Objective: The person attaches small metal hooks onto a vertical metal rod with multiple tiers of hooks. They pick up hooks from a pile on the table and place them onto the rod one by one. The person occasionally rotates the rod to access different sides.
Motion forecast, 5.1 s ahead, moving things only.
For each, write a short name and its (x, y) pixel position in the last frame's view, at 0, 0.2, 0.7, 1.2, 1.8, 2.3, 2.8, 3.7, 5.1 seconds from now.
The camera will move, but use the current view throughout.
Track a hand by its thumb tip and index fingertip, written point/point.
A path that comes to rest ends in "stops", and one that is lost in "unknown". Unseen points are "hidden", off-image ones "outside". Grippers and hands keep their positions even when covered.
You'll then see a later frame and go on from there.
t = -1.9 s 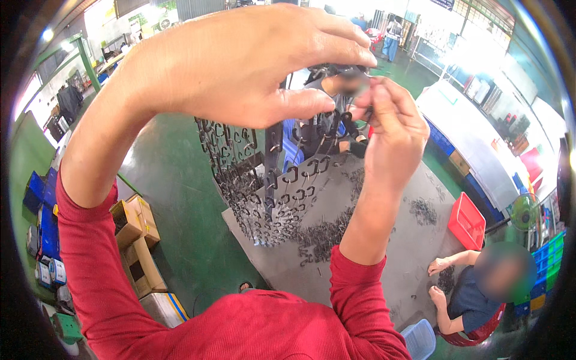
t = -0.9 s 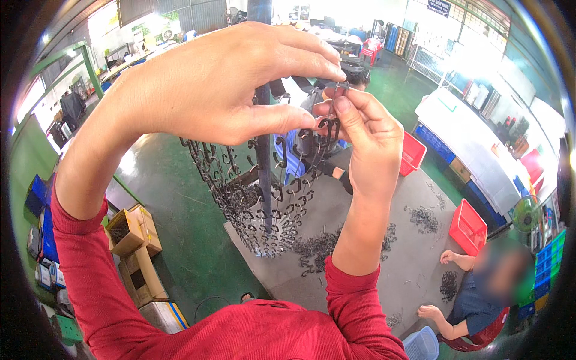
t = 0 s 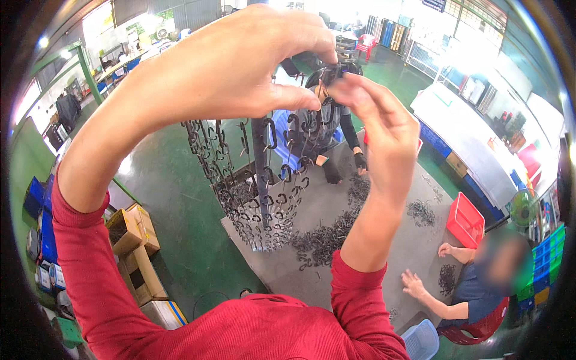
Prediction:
metal rod rack with spoked discs: (261, 162) (261, 161) (256, 162) (263, 156) (261, 166) (252, 163) (265, 163) (264, 152) (275, 151)
left hand: (296, 101)/(336, 56) (282, 108)/(337, 65) (299, 83)/(326, 32) (299, 102)/(346, 59) (321, 113)/(359, 67) (315, 94)/(333, 38) (299, 96)/(347, 59) (292, 95)/(341, 55) (338, 99)/(363, 50)
right hand: (357, 94)/(352, 79) (342, 87)/(331, 80) (434, 129)/(436, 123) (344, 80)/(334, 74) (376, 89)/(368, 83) (391, 112)/(397, 97) (360, 83)/(347, 78) (341, 77)/(331, 70) (370, 70)/(362, 64)

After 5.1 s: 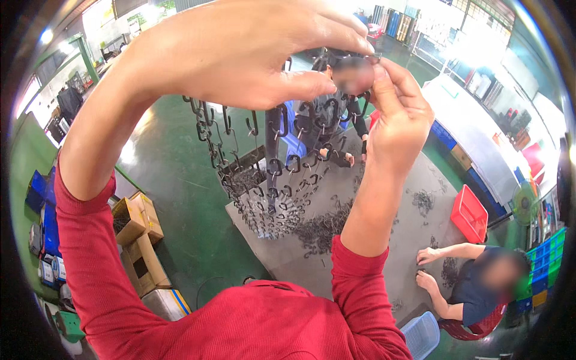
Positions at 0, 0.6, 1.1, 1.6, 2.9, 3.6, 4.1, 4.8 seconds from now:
metal rod rack with spoked discs: (272, 151) (254, 152) (258, 142) (240, 152) (253, 156) (257, 157) (254, 154) (251, 153)
chain of black metal hooks: hidden hidden (308, 153) (331, 172) hidden hidden hidden hidden
left hand: (339, 98)/(368, 43) (308, 72)/(330, 24) (295, 74)/(343, 38) (286, 86)/(315, 34) (304, 75)/(328, 29) (293, 85)/(345, 42) (303, 73)/(323, 30) (285, 73)/(334, 33)
right hand: (375, 64)/(367, 57) (433, 101)/(429, 95) (344, 60)/(331, 52) (393, 89)/(386, 82) (398, 114)/(407, 101) (393, 82)/(383, 76) (363, 82)/(356, 71) (432, 115)/(435, 109)

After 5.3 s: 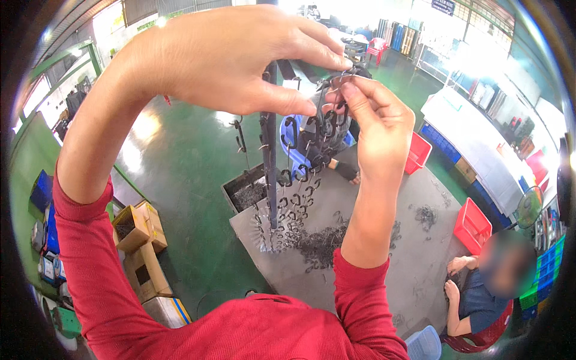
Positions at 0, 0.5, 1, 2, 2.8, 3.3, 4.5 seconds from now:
metal rod rack with spoked discs: (270, 162) (252, 167) (254, 164) (261, 165) (262, 168) (265, 168) (276, 162)
chain of black metal hooks: hidden hidden hidden (310, 179) (340, 188) hidden hidden
chain of black metal hooks: hidden hidden hidden hidden hidden (295, 179) (325, 184)
left hand: (292, 99)/(348, 63) (305, 92)/(318, 45) (313, 93)/(315, 52) (313, 101)/(331, 58) (307, 115)/(344, 55) (277, 66)/(344, 59) (301, 54)/(353, 52)
right hand: (348, 84)/(340, 76) (429, 113)/(425, 108) (334, 79)/(327, 72) (339, 83)/(331, 75) (397, 100)/(389, 92) (379, 101)/(371, 87) (364, 78)/(354, 73)

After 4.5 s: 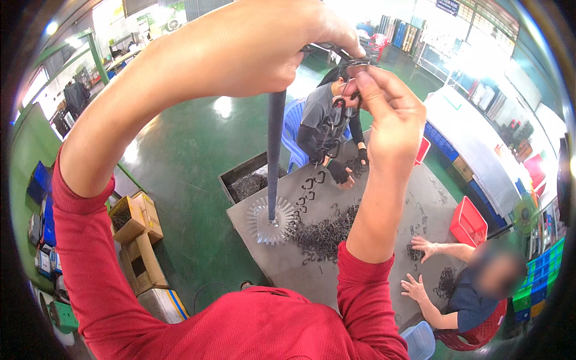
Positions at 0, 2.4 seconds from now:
metal rod rack with spoked discs: (274, 153) (164, 128)
right hand: (362, 74)/(352, 68) (141, 74)/(146, 80)

